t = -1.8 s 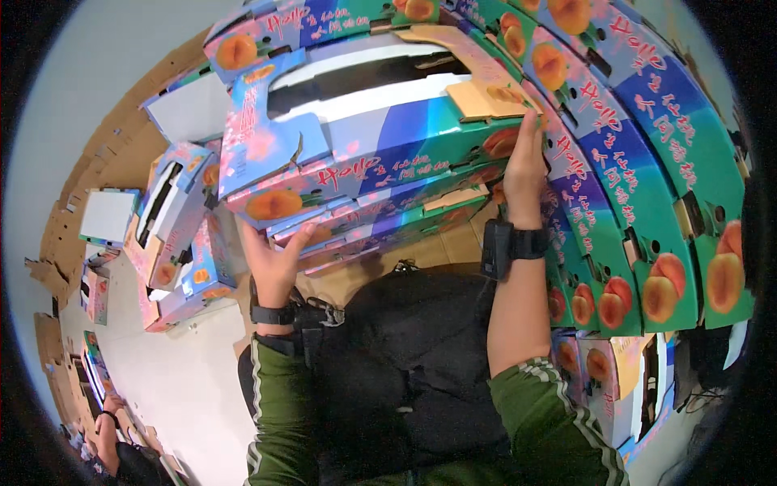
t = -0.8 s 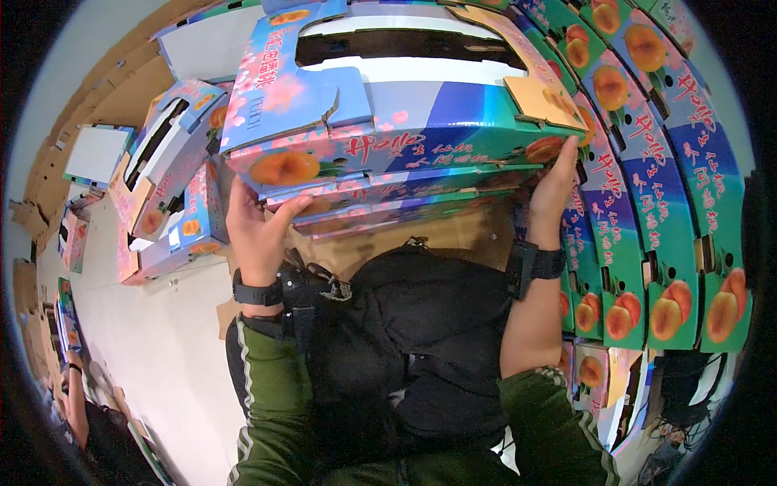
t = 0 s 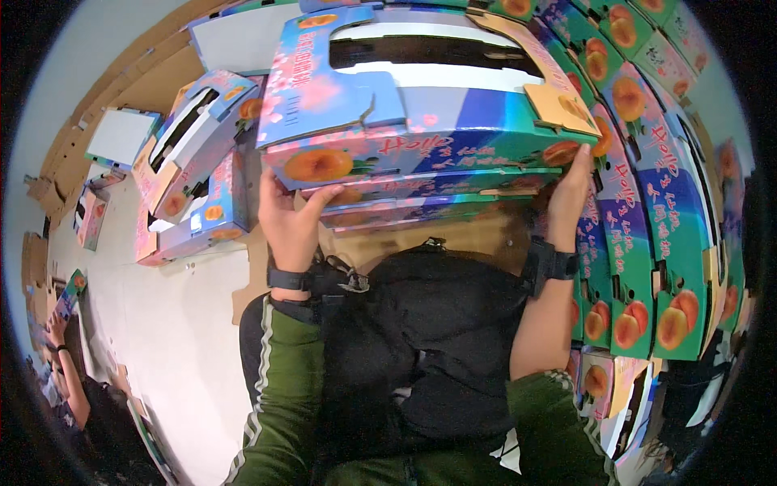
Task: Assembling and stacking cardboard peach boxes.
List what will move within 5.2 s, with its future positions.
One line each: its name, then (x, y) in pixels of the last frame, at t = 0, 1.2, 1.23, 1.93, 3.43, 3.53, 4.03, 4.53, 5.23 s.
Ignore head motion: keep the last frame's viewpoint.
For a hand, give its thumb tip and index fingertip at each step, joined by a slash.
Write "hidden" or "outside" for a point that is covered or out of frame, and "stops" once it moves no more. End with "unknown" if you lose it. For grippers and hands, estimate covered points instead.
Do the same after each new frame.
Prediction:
colorful cardboard peach box: (419, 100) (451, 142) stops
colorful cardboard peach box: (200, 221) (190, 226) (190, 225) (148, 301) (516, 27) (506, 24) (470, 40) (471, 57) (504, 195)
left hand: (338, 186)/(299, 155) (230, 247)/(203, 203) (227, 251)/(203, 207) (127, 317)/(102, 282) (417, 380)/(313, 287) (392, 332)/(283, 253) (311, 162)/(234, 91) (296, 185)/(235, 129) (251, 270)/(246, 192)
right hand: (589, 148)/(573, 139) (567, 153)/(591, 134) (565, 151)/(589, 133) (575, 242)/(602, 225) (665, 128)/(636, 108) (654, 115)/(621, 109) (595, 112)/(601, 111) (591, 136)/(606, 123) (582, 267)/(567, 229)

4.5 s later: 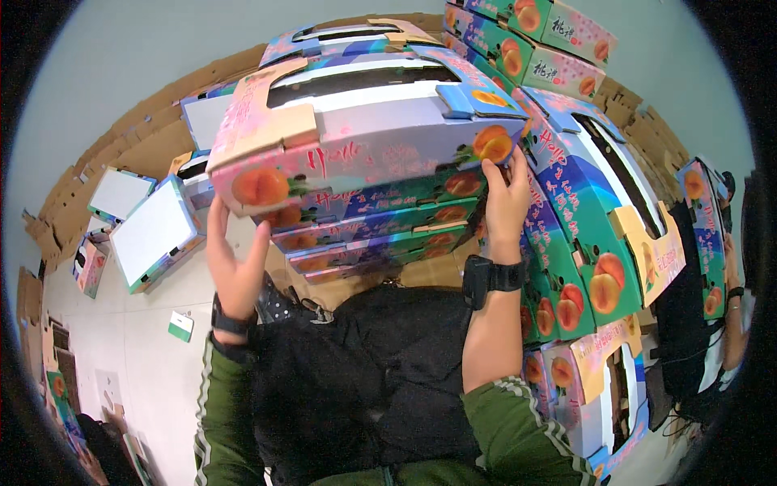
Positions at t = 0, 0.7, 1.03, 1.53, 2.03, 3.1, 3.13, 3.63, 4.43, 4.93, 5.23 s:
colorful cardboard peach box: (367, 128) (411, 213) (360, 257) (246, 140) (346, 129) (368, 114) (367, 115) (369, 112) (361, 132) stops
left hand: (264, 228)/(224, 191) (236, 282)/(232, 234) (269, 372)/(266, 306) (212, 260)/(260, 229) (394, 214)/(400, 202) (273, 186)/(245, 165) (274, 185)/(247, 168) (268, 182)/(249, 171) (275, 225)/(244, 203) (306, 261)/(285, 240) (303, 257)/(284, 242)
right hand: (492, 160)/(508, 145) (490, 262)/(483, 240) (426, 342)/(452, 272) (508, 326)/(473, 221) (498, 152)/(515, 146) (501, 132)/(506, 127) (501, 133)/(505, 128) (499, 143)/(502, 135) (482, 175)/(499, 159) (442, 237)/(457, 207) (452, 230)/(464, 208)

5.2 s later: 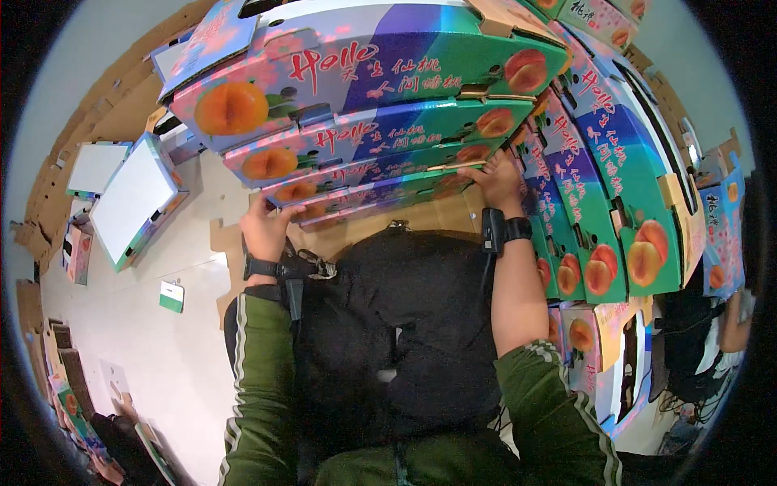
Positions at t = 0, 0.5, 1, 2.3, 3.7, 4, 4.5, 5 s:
colorful cardboard peach box: (136, 200) (136, 200) (136, 200) (136, 200) (136, 210) (162, 256) (100, 293) (155, 343)
left hand: (297, 206)/(275, 190) (317, 227)/(292, 205) (304, 227)/(287, 228) (170, 235)/(163, 227) (182, 245)/(179, 241) (200, 302)/(188, 291) (104, 341)/(93, 356) (92, 421)/(83, 378)
right hand: (463, 171)/(476, 147) (453, 182)/(465, 157) (449, 181)/(469, 183) (482, 216)/(483, 201) (474, 212)/(475, 205) (458, 204)/(459, 190) (434, 204)/(437, 202) (356, 444)/(290, 314)

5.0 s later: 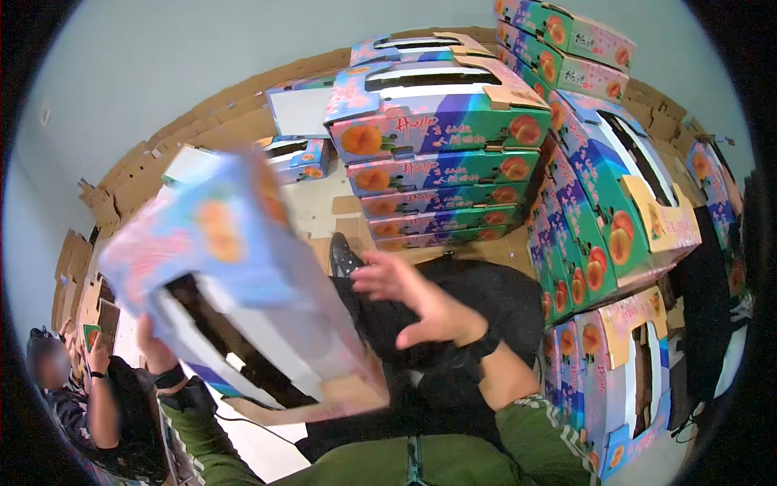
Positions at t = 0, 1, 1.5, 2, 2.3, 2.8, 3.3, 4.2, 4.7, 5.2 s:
colorful cardboard peach box: (243, 286) (345, 204) (445, 66) (452, 76) (583, 68) (648, 143) (655, 136) (443, 183) (445, 228) (383, 211)
left hand: (146, 316)/(158, 286) (301, 408)/(311, 391) (337, 380)/(337, 381) (331, 376)/(330, 379) (330, 376)/(329, 378) (329, 376)/(328, 378) (330, 377)/(328, 380) (343, 284)/(349, 261) (371, 335)/(359, 313) (355, 325)/(362, 295)
right hand: (392, 345)/(373, 253) (491, 207)/(476, 169) (470, 69)/(471, 77) (486, 93)/(484, 95) (601, 106)/(603, 107) (656, 160)/(650, 166) (656, 178)/(652, 166) (522, 161)/(506, 162) (524, 197)/(502, 196) (507, 345)/(473, 290)

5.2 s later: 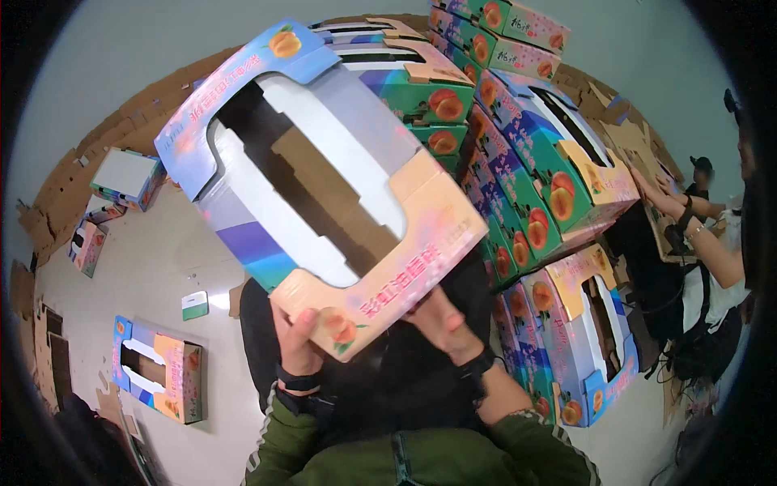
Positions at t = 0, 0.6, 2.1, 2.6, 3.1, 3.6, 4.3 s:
colorful cardboard peach box: (407, 79) (407, 79) (407, 79) (360, 88) (380, 129) (386, 129) (388, 191)
colorful cardboard peach box: (318, 192) (586, 75) (575, 112) stops
left hand: (307, 311)/(307, 280) (364, 324)/(354, 324) (381, 345)/(372, 339) (384, 348)/(376, 342) (360, 311)/(352, 308) (273, 169)/(247, 130) (287, 279)/(306, 248)
right hand: (466, 307)/(418, 262) (685, 172)/(657, 146) (351, 146)/(342, 107) (276, 140)/(253, 110) (425, 214)/(409, 186) (444, 205)/(500, 146) (440, 332)/(457, 255)

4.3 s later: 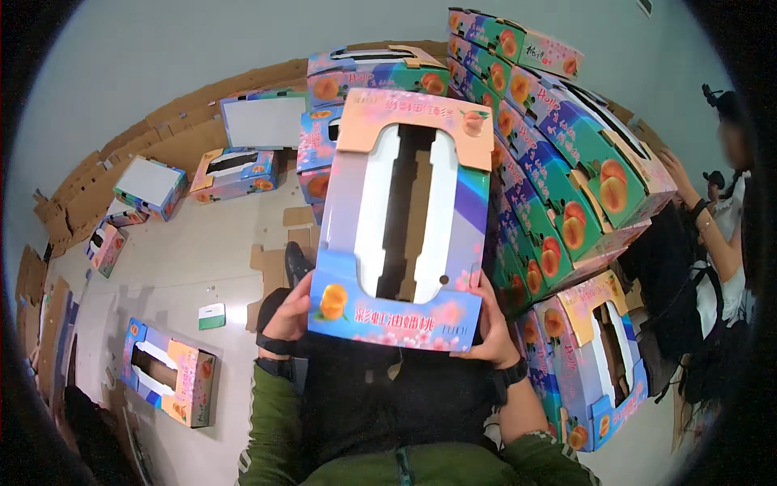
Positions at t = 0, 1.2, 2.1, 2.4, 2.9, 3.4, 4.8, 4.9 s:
colorful cardboard peach box: (407, 219) (631, 104) (588, 141) stops
left hand: (307, 299)/(326, 270) (375, 327)/(368, 324) (374, 340)/(375, 336) stops
right hand: (451, 355)/(471, 283) (726, 213)/(702, 165) (675, 184)/(637, 200) (677, 184)/(640, 212) (539, 177)/(562, 194) (380, 151)/(401, 149) stops

